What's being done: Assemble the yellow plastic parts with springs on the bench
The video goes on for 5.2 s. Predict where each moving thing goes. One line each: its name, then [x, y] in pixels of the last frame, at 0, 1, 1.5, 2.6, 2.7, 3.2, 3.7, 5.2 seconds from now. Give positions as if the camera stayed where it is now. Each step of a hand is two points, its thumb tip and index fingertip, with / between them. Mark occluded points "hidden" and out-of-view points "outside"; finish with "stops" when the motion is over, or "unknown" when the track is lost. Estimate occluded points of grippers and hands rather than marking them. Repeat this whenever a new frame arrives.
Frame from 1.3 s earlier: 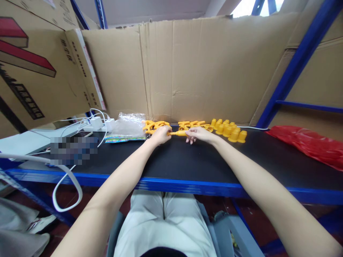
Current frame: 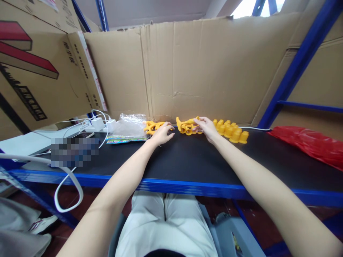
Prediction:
yellow plastic assembly with T-handle: [185, 124] [174, 120] [178, 124] [176, 128] stops
yellow plastic flanged sleeve: hidden hidden hidden hidden hidden [221, 124] [222, 125] [217, 135]
yellow T-handle with metal spiral: hidden hidden hidden hidden hidden hidden [154, 128] [157, 121]
left hand: [174, 134]/[175, 131] [171, 133]/[172, 135] [171, 134]/[172, 135] [166, 133]/[170, 133] [164, 133]/[169, 133] [163, 137]/[167, 134] [162, 136]/[164, 132] [160, 128]/[162, 116]
right hand: [193, 119]/[196, 120] [174, 128]/[173, 127] [178, 129]/[177, 128] [192, 134]/[191, 129] [191, 132]/[191, 127] [192, 130]/[195, 127] [222, 118]/[222, 119] [213, 129]/[217, 130]

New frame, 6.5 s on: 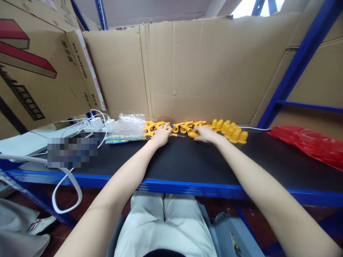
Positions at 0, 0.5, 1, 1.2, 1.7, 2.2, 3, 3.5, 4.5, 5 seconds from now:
yellow plastic flanged sleeve: [193, 134] [191, 134] [190, 132] [186, 133] [185, 134] stops
right hand: [196, 139]/[195, 136] [191, 138]/[189, 134] [190, 136]/[188, 131] [187, 136]/[183, 131] [184, 137]/[181, 133] [186, 129]/[187, 134] [186, 135]/[185, 128] [186, 128]/[185, 135] [185, 136]/[183, 133] [185, 129]/[183, 137]

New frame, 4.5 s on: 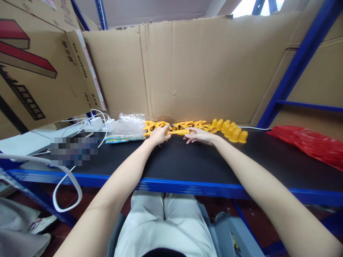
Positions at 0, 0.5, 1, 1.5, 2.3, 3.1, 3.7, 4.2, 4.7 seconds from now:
yellow plastic flanged sleeve: [184, 132] [183, 133] [191, 123] [208, 123] [203, 127] [204, 128] [204, 128] [204, 128] hidden
yellow T-handle with metal spiral: [170, 132] [170, 133] [175, 126] [203, 118] [201, 122] stops
yellow plastic flanged sleeve: [243, 136] [243, 136] [243, 136] [243, 136] [243, 136] [233, 135] [224, 137] [208, 137] [196, 137]
left hand: [170, 135]/[169, 131] [171, 136]/[170, 132] [173, 134]/[172, 122] [171, 138]/[171, 139] [172, 139]/[172, 140] [163, 138]/[166, 136] [163, 135]/[166, 133] [151, 139]/[158, 139] [160, 130]/[160, 130]
right hand: [185, 136]/[183, 133] [185, 129]/[183, 136] [194, 117]/[192, 123] [205, 125]/[207, 118] [206, 129]/[201, 125] [237, 135]/[237, 135] [225, 134]/[228, 133] [207, 134]/[210, 133] [194, 140]/[198, 137]

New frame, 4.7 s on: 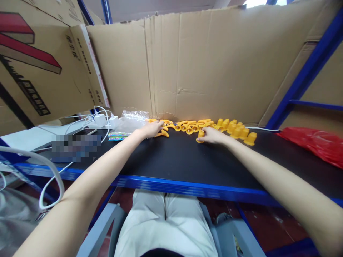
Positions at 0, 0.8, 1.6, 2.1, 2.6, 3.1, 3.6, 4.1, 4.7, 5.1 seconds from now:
yellow plastic flanged sleeve: [201, 136] [191, 134] [189, 134] [186, 133] [185, 135] [184, 134] [184, 135] [184, 134] stops
yellow T-handle with metal spiral: [160, 132] [167, 133] [168, 134] [170, 133] [170, 135] [169, 134] [169, 133] [169, 134] stops
left hand: [163, 129]/[163, 128] [166, 135]/[167, 134] [170, 136]/[170, 134] [171, 135]/[170, 135] [171, 136]/[170, 134] [171, 136]/[169, 135] [171, 136]/[169, 134] [171, 137]/[169, 134] [173, 136]/[170, 134] [172, 138]/[172, 135]
right hand: [198, 140]/[202, 137] [192, 139]/[190, 135] [190, 139]/[187, 133] [185, 137]/[183, 130] [187, 128]/[191, 140] [185, 134]/[189, 138] [185, 134]/[187, 137] [185, 137]/[187, 134] [184, 137]/[184, 130] [185, 136]/[187, 134]

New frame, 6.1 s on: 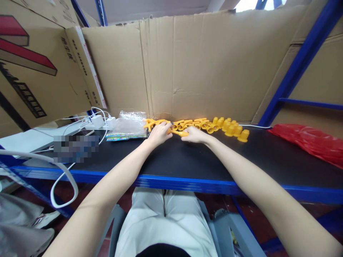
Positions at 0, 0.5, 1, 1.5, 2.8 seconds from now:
right hand: [182, 139]/[187, 140] [184, 133]/[184, 133] [182, 137]/[184, 138] [185, 143]/[188, 146] [188, 136]/[181, 129]

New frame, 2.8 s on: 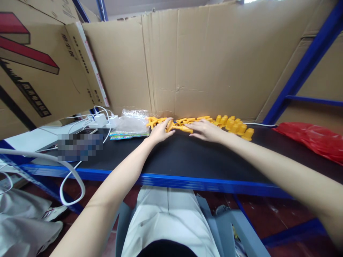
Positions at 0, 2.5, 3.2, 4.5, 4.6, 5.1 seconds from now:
yellow plastic flanged sleeve: [186, 129] [208, 123] [208, 123] hidden hidden hidden
yellow T-handle with metal spiral: [171, 126] [207, 117] [207, 117] hidden hidden hidden
yellow plastic flanged sleeve: [248, 134] hidden [241, 136] [188, 133] [188, 134] [185, 132]
yellow T-handle with metal spiral: hidden [153, 124] [157, 114] [160, 122] [161, 123] [164, 124]
left hand: [173, 131]/[173, 121] [160, 134]/[160, 134] [161, 121]/[159, 118] [161, 123]/[163, 119] [162, 124]/[164, 120] [164, 124]/[166, 121]

